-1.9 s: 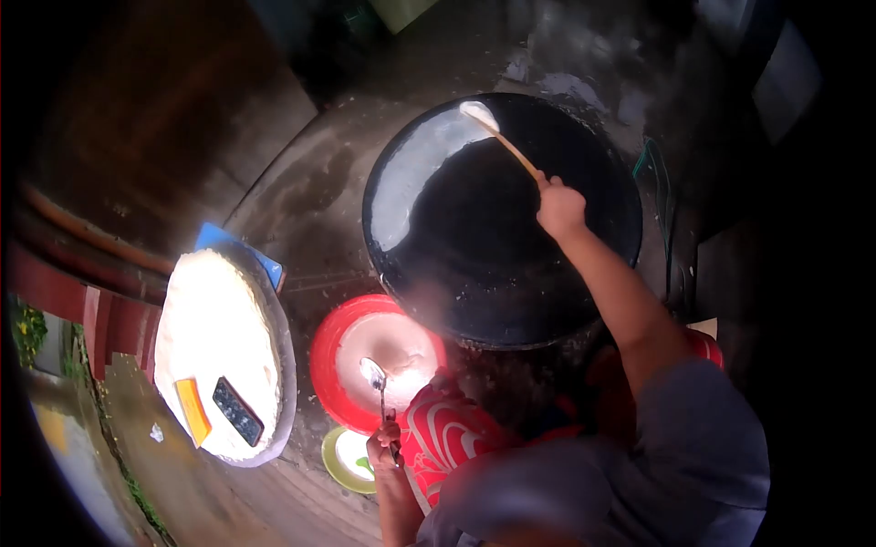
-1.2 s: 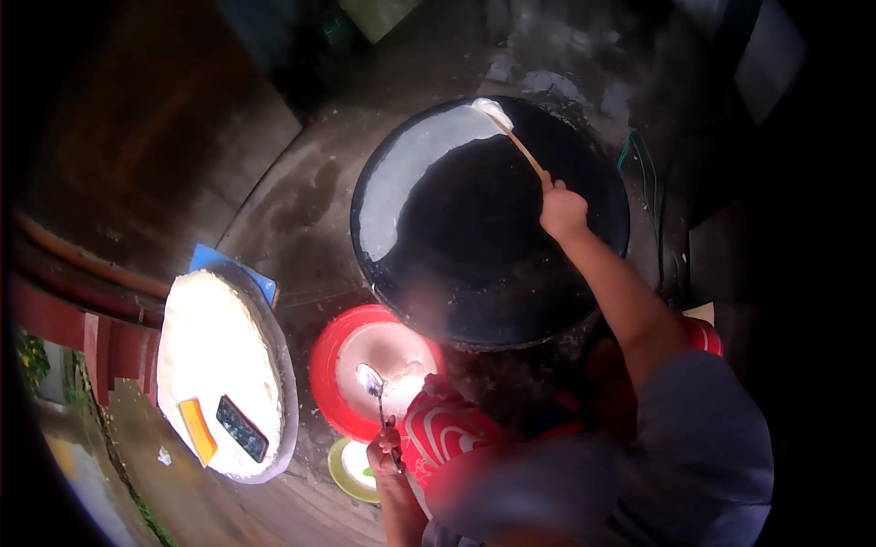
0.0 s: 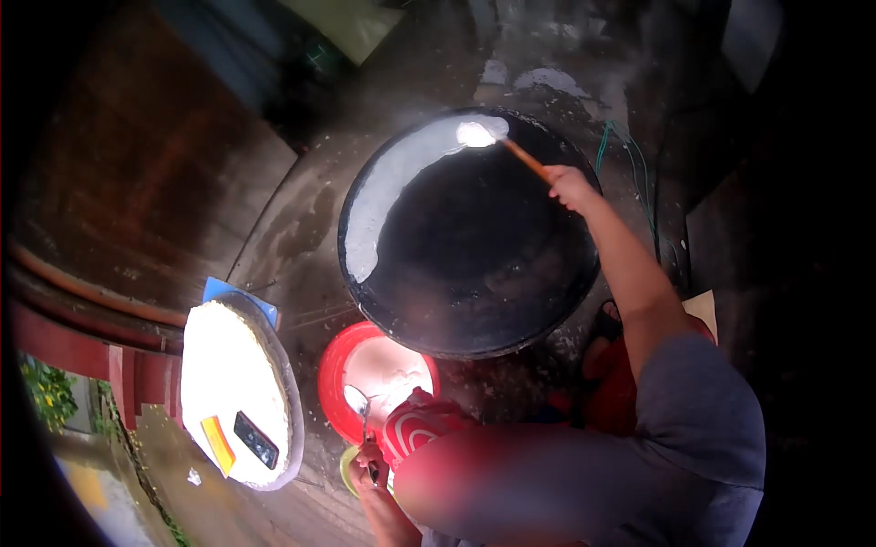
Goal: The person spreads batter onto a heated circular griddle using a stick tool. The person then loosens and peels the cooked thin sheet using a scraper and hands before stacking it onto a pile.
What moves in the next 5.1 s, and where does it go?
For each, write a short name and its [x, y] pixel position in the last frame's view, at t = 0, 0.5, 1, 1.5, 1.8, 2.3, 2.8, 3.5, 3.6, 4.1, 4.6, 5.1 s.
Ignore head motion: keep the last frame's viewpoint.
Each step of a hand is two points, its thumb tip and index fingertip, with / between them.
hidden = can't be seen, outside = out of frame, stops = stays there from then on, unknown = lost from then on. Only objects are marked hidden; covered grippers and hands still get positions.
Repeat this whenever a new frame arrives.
wooden spreading stick: [527, 159] [511, 185] [474, 210] [464, 241] [453, 255] [442, 271] [458, 320] [376, 338] [390, 338] [433, 387] [427, 385] [481, 368]
metal ladle: [365, 428] [371, 433] [369, 440] [369, 445] [368, 447] [363, 449] [335, 437] [345, 428] [341, 432] [345, 434] [352, 433] [357, 434]
left hand: [361, 451]/[366, 441] [366, 449]/[370, 438] [365, 453]/[365, 453] [367, 454]/[366, 454] [366, 456]/[366, 455] [364, 458]/[367, 451] [331, 440]/[327, 440] [343, 429]/[350, 423] [341, 435]/[339, 432] [345, 436]/[348, 432] [352, 436]/[352, 432] [356, 433]/[353, 433]
right hand: [556, 181]/[541, 168] [543, 196]/[533, 190] [497, 219]/[490, 213] [499, 251]/[485, 242] [488, 258]/[476, 256] [482, 281]/[472, 272] [499, 329]/[489, 320] [390, 355]/[379, 328] [404, 362]/[397, 331] [436, 415]/[436, 375] [444, 411]/[432, 376] [488, 399]/[489, 361]

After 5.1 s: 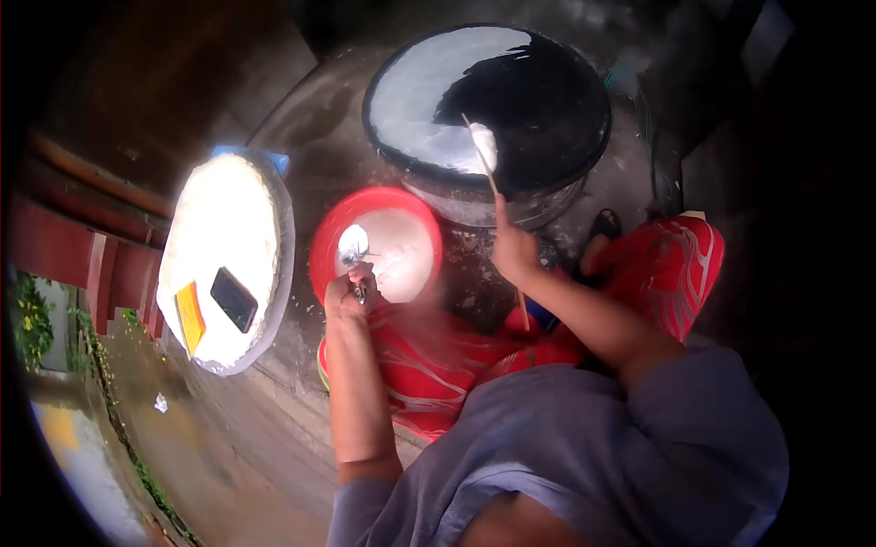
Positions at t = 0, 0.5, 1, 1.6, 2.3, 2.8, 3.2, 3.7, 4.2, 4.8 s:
wooden spreading stick: [498, 202] [529, 199] [541, 207] [605, 128] [606, 131] [605, 82] [612, 76] [575, 65] [557, 71] [555, 78]
metal ladle: [357, 268] [358, 264] [360, 258] [361, 249] [362, 236] [359, 242] [372, 219] [376, 211] [369, 226] [362, 234]
left hand: [355, 268]/[353, 264] [357, 265]/[357, 260] [353, 259]/[352, 255] [360, 247]/[357, 243] [355, 231]/[357, 226] [350, 243]/[349, 242] [364, 218]/[369, 219] [376, 215]/[376, 212] [366, 232]/[372, 227] [360, 241]/[365, 236]
right hand: [502, 239]/[507, 196] [544, 239]/[537, 199] [563, 231]/[552, 206] [633, 159]/[623, 136] [640, 143]/[629, 126] [635, 105]/[622, 90] [644, 95]/[626, 75] [594, 76]/[583, 64] [570, 84]/[561, 78] [558, 91]/[552, 85]

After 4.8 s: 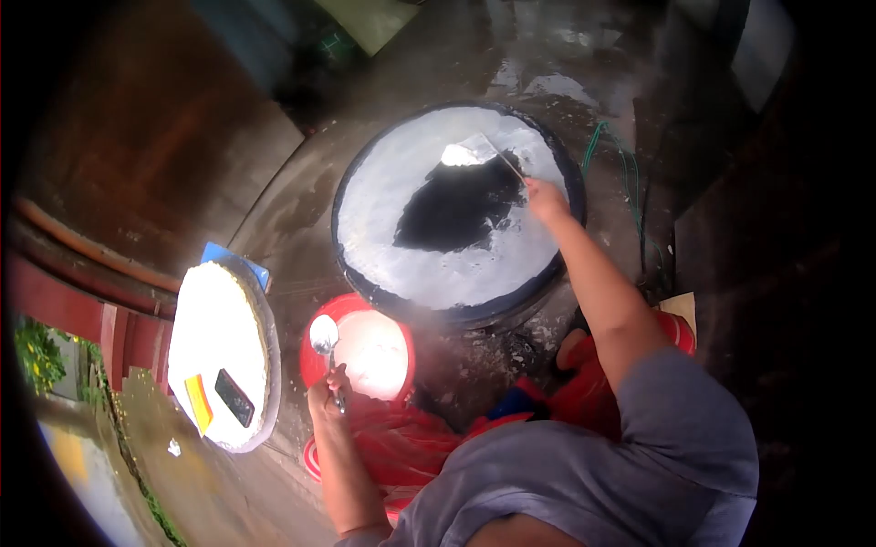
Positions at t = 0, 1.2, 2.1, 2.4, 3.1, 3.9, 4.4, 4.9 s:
wooden spreading stick: [520, 176] [460, 242] [487, 251] [484, 255] [552, 225] [536, 240] [510, 278] [524, 280]
right hand: [523, 193]/[518, 184] [489, 244]/[474, 240] [515, 280]/[499, 259] [515, 280]/[503, 261] [569, 259]/[568, 248] [559, 252]/[547, 242] [537, 284]/[524, 271] [541, 307]/[531, 282]

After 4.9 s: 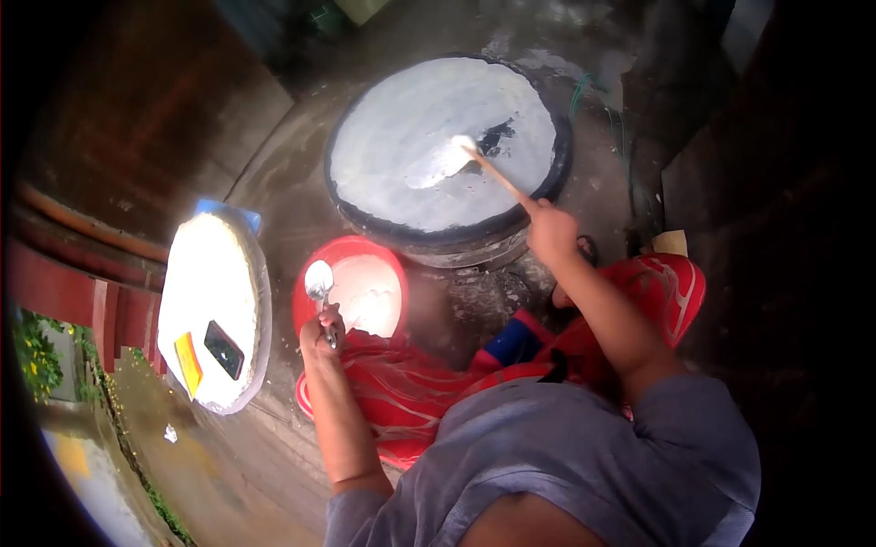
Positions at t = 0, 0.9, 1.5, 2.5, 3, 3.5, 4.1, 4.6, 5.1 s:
wooden spreading stick: [517, 194] [553, 193] [551, 195] [491, 203] [493, 259] [547, 190] [470, 181] [475, 153] [479, 181]
metal ladle: [326, 306] [322, 312] [365, 274] [420, 239] [295, 277] [359, 310] [336, 321] hidden hidden
left hand: [326, 310]/[328, 307] [317, 321]/[316, 313] [357, 311]/[379, 296] [414, 259]/[437, 246] [279, 312]/[305, 296] [334, 349]/[343, 347] [292, 259]/[301, 247] [334, 243]/[345, 235] [335, 245]/[346, 237]
right hand: [535, 221]/[524, 196] [574, 215]/[571, 198] [570, 211]/[562, 200] [526, 237]/[517, 220] [510, 273]/[501, 255] [561, 229]/[560, 204] [494, 207]/[491, 182] [491, 170]/[485, 160] [502, 201]/[495, 186]

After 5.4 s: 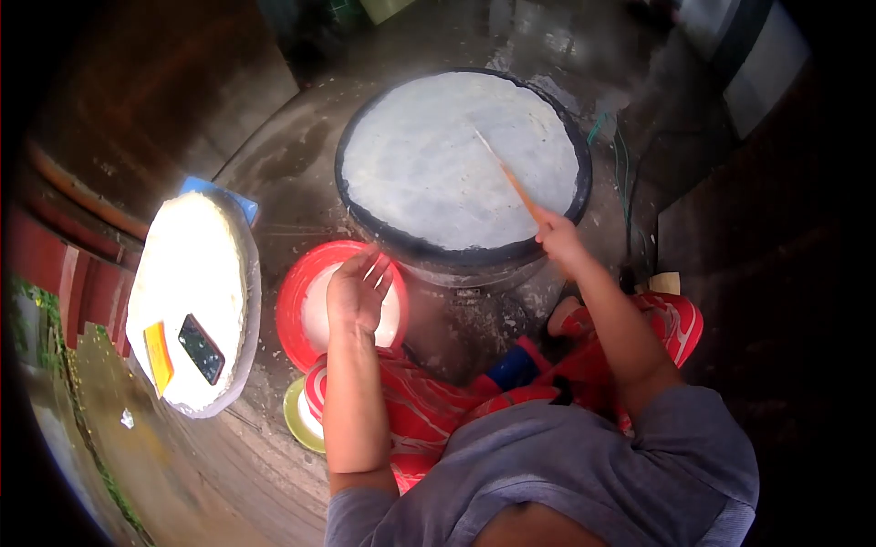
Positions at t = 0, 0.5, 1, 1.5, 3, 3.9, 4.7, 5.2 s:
wooden spreading stick: [526, 200] [562, 201] [571, 194] [581, 194] [574, 176] [577, 186] [566, 195] [578, 202]
left hand: [361, 254]/[373, 247] [358, 260]/[371, 251] [361, 260]/[374, 251] [365, 257]/[377, 249] [363, 256]/[377, 248] [358, 259]/[372, 251] [351, 263]/[364, 255] [295, 278]/[306, 263]
right hand: [539, 220]/[537, 202] [569, 219]/[567, 208] [583, 214]/[578, 202] [601, 215]/[592, 204] [583, 184]/[574, 177] [592, 201]/[583, 190] [581, 217]/[574, 207] [591, 234]/[585, 227]

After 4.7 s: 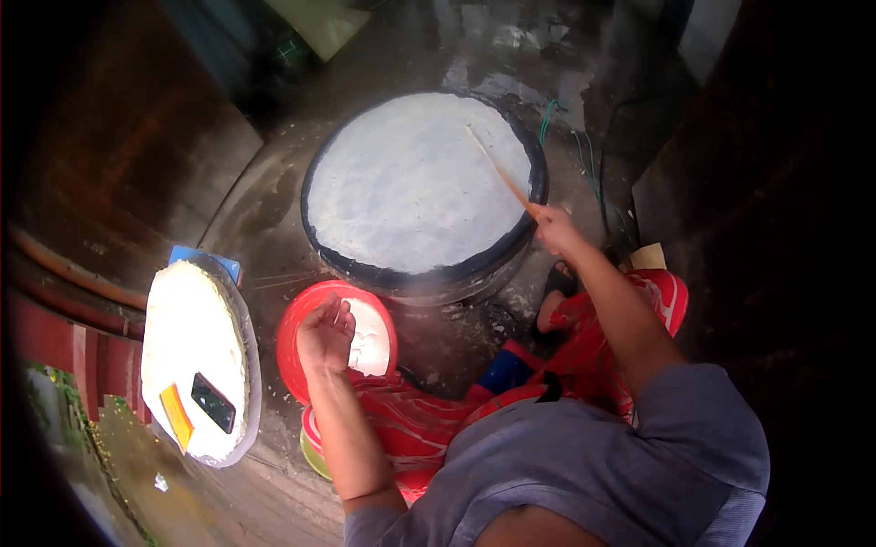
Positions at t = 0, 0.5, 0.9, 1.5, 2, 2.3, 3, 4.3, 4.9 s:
wooden spreading stick: [520, 196] [530, 201] [393, 283] [325, 421] [335, 421] [327, 417] [317, 415] [353, 322] [353, 322]
yellow plastic scraper: [177, 417] [177, 417] [177, 417] [177, 417] [177, 417] [177, 417] [177, 417] [177, 413] [211, 366]
left hand: [321, 306]/[332, 295] [272, 328]/[280, 312] [317, 427]/[314, 422] [373, 471]/[377, 470] [357, 466]/[368, 464] [360, 469]/[371, 465] [360, 474]/[370, 471] [188, 419]/[179, 430] [200, 413]/[188, 406]
right hand: [537, 215]/[530, 206] [546, 230]/[541, 223] [463, 292]/[437, 267] [323, 417]/[325, 415] [336, 413]/[333, 414] [322, 414]/[326, 417] [312, 413]/[316, 414] [457, 352]/[452, 346] [319, 344]/[299, 324]

